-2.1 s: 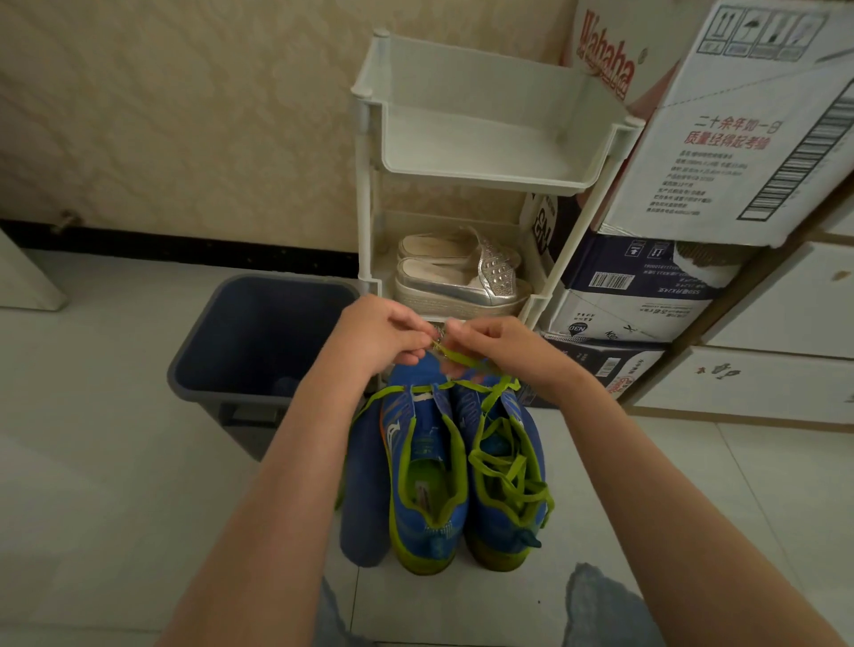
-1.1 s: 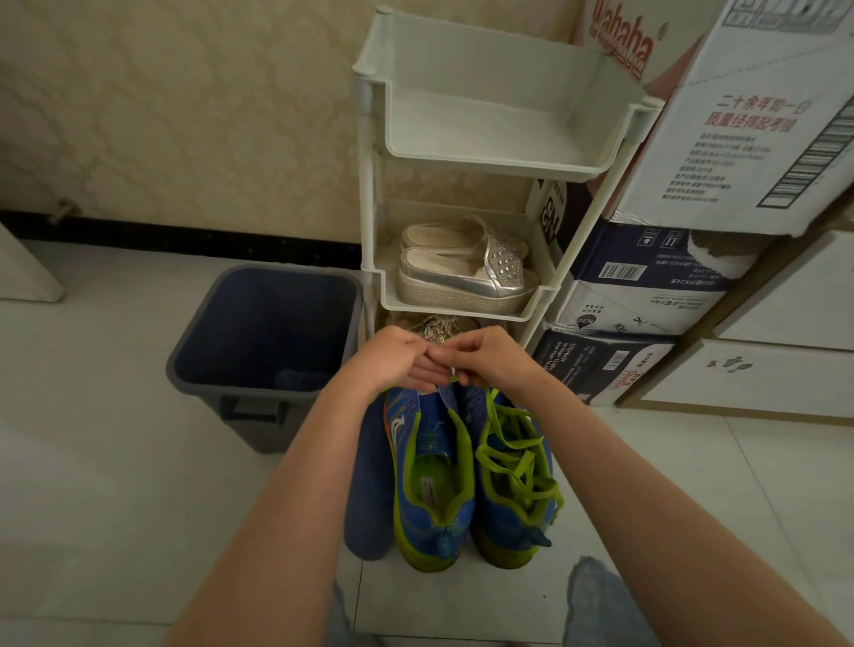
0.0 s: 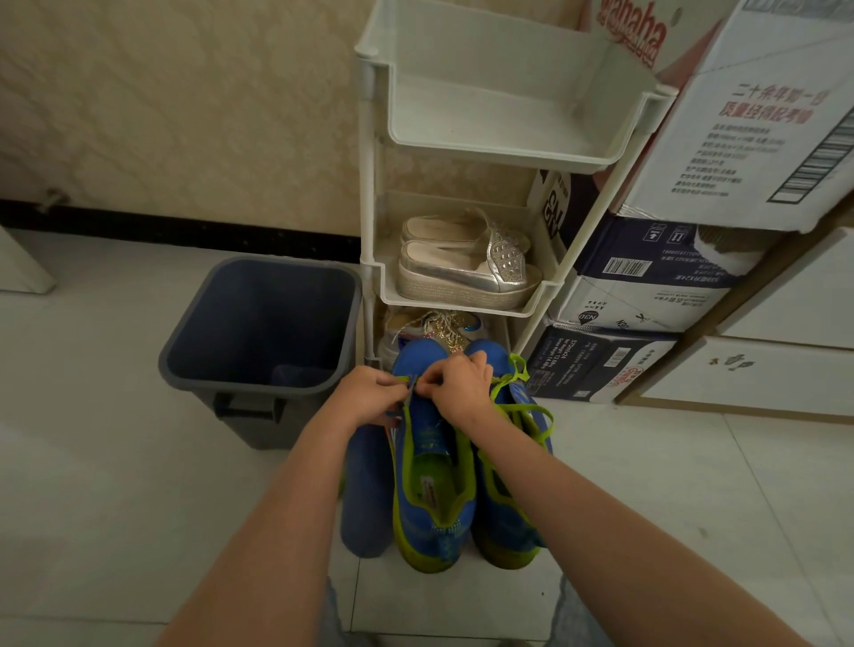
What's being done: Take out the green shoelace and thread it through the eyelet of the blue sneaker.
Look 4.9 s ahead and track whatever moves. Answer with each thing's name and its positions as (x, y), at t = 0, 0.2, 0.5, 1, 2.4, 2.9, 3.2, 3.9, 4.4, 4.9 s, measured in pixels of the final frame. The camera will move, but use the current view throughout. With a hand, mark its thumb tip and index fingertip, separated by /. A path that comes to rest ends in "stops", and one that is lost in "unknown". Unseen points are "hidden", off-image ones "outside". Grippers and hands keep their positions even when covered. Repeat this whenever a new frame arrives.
green shoelace: (406, 383) (404, 382) (398, 382) (359, 376) (393, 386) (387, 384) (387, 387) (402, 381) stops
left hand: (404, 392)/(411, 393) (406, 387)/(403, 389) (359, 372)/(367, 375) (352, 373)/(362, 380) (380, 384)/(362, 392) (347, 387)/(347, 399) (358, 387)/(348, 395) (403, 392)/(392, 393) (382, 401)/(377, 396) (406, 385)/(397, 394)
right hand: (421, 379)/(416, 381) (421, 378)/(414, 379) (419, 361)/(410, 359) (368, 383)/(370, 389) (332, 437)/(321, 431) (449, 363)/(430, 365) (458, 361)/(456, 357) (420, 383)/(422, 375) (432, 374)/(428, 373) (422, 376)/(419, 374)

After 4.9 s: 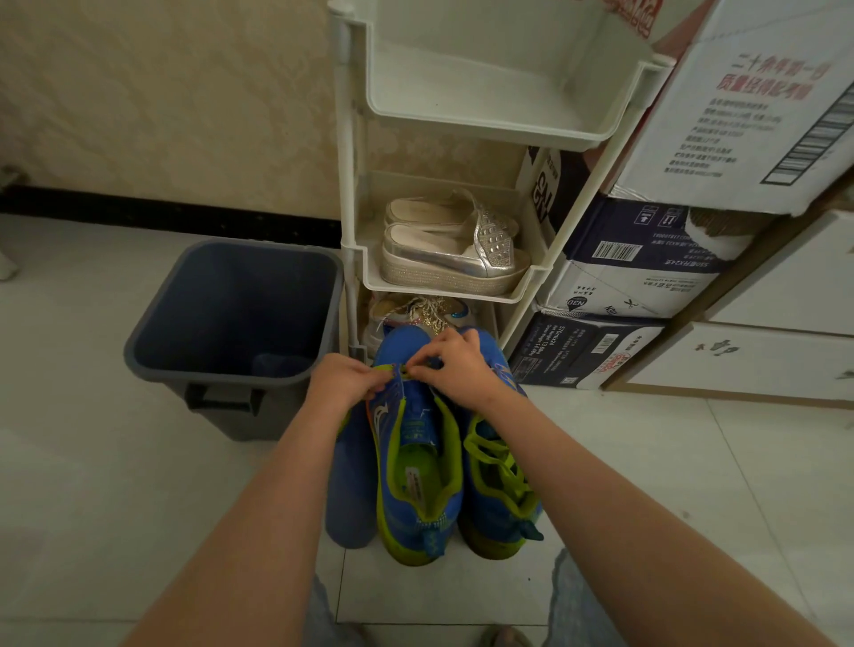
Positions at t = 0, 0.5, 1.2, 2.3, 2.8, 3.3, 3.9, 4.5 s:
left hand: (390, 374)/(381, 384) (380, 384)/(380, 385) (374, 345)/(381, 375) (384, 382)/(387, 385) (384, 386)/(382, 386) (391, 372)/(384, 376) (387, 378)/(386, 379) (385, 388)/(383, 385)
right hand: (407, 364)/(404, 362) (406, 369)/(405, 362) (409, 356)/(407, 357) (427, 366)/(421, 364) (411, 362)/(407, 362) (400, 381)/(403, 377) (399, 370)/(398, 372) (400, 373)/(399, 378)

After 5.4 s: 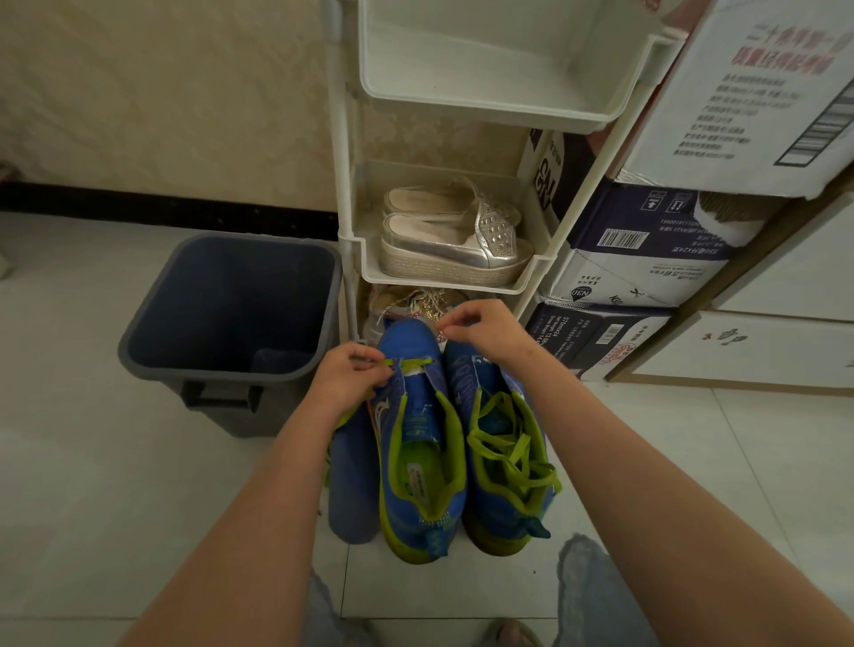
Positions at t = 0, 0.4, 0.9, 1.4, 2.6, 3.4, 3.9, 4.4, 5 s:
left hand: (390, 373)/(382, 360) (390, 372)/(386, 361) (392, 361)/(385, 386) (394, 374)/(385, 389) (392, 371)/(382, 384) (387, 371)/(387, 379) (382, 364)/(386, 395) (392, 370)/(385, 382) (386, 372)/(389, 377)
right hand: (445, 333)/(436, 329) (417, 364)/(414, 361) (401, 363)/(403, 368) (407, 369)/(407, 371) (401, 370)/(399, 367) (402, 363)/(402, 369) (402, 363)/(400, 367) (403, 362)/(401, 366) (435, 339)/(430, 341)

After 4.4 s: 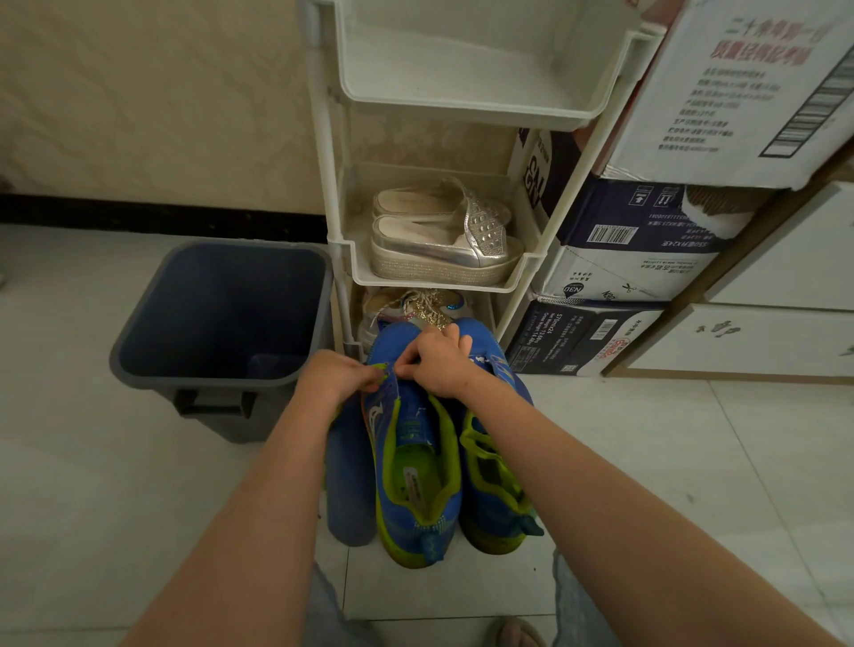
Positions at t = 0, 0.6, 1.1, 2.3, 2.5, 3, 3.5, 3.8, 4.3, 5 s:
green shoelace: (380, 370) (391, 369) (383, 371) (381, 372) (375, 376) (374, 373) (391, 370) (395, 373) (360, 375) (353, 367)
left hand: (385, 372)/(378, 384) (378, 374)/(381, 379) (381, 380)/(381, 375) (375, 384)/(384, 388) (365, 366)/(374, 382) (390, 380)/(381, 392) (384, 384)/(377, 385) (389, 372)/(385, 385) (376, 394)/(370, 394) (365, 380)/(357, 373)
right hand: (395, 363)/(394, 368) (427, 339)/(423, 341) (392, 374)/(394, 368) (401, 356)/(401, 369) (392, 364)/(398, 367) (396, 368)/(396, 370) (435, 344)/(432, 346) (404, 369)/(417, 366) (361, 365)/(362, 360) (362, 398)/(364, 384)

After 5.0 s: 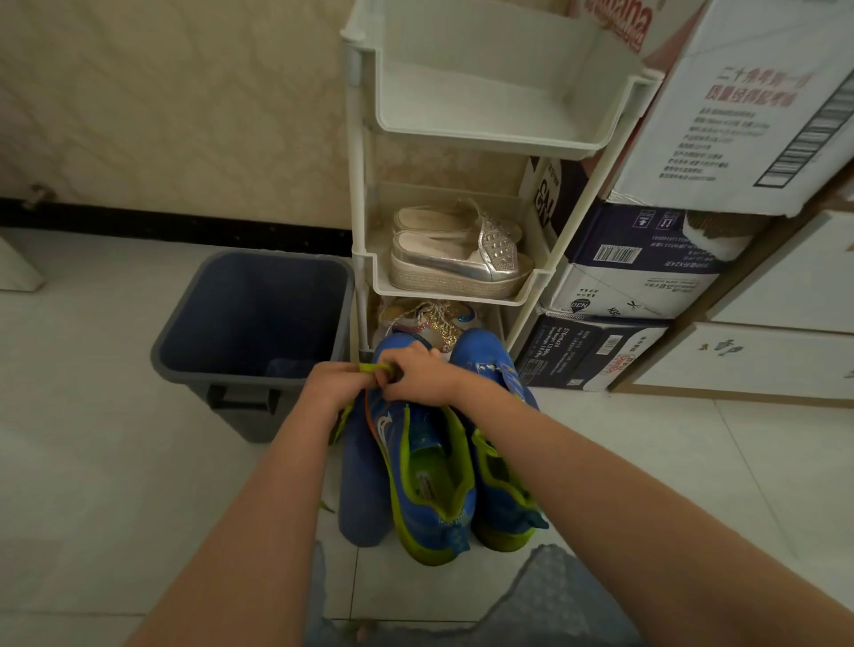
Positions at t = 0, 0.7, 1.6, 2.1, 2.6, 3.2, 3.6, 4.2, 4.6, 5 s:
green shoelace: (372, 370) (371, 382) (372, 397) (372, 390) (384, 381) (393, 366) (386, 378) (389, 374) (386, 377) (427, 372)
left hand: (383, 382)/(375, 376) (385, 378)/(395, 393) (322, 477)/(317, 479) (351, 338)/(380, 347) (408, 298)/(431, 308) (390, 302)/(420, 326) (411, 277)/(431, 294) (425, 314)/(437, 320) (423, 340)/(427, 346) (423, 375)/(419, 383)
right hand: (380, 398)/(382, 385) (388, 379)/(386, 375) (396, 337)/(378, 345) (377, 342)/(364, 348) (438, 274)/(390, 321) (399, 330)/(384, 337) (451, 286)/(420, 314) (435, 322)/(423, 320) (444, 336)/(440, 343) (449, 379)/(455, 385)

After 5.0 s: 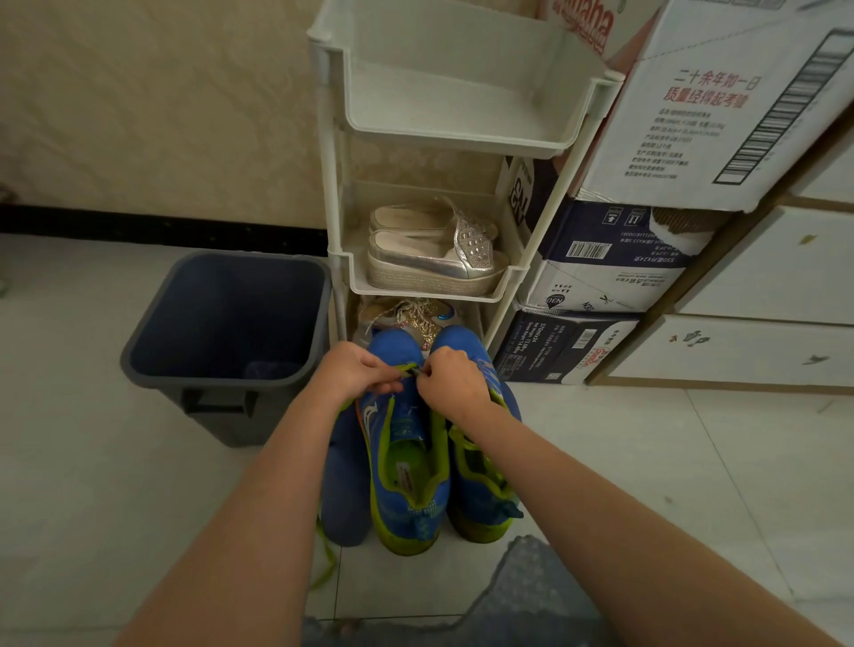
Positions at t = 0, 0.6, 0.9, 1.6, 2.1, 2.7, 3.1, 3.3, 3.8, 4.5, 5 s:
left hand: (401, 373)/(397, 381) (408, 363)/(408, 380) (411, 362)/(414, 383) (333, 368)/(344, 358) (332, 392)/(338, 379) (363, 372)/(366, 360) (380, 366)/(387, 362) (377, 375)/(385, 363) (389, 367)/(391, 363) (376, 354)/(379, 356) (395, 344)/(394, 343)
right hand: (427, 376)/(433, 382) (428, 373)/(425, 382) (429, 365)/(424, 379) (540, 271)/(533, 271) (448, 354)/(443, 353) (442, 366)/(427, 350) (464, 349)/(463, 348) (495, 358)/(495, 355) (423, 351)/(429, 353) (436, 322)/(436, 329) (405, 348)/(398, 348)

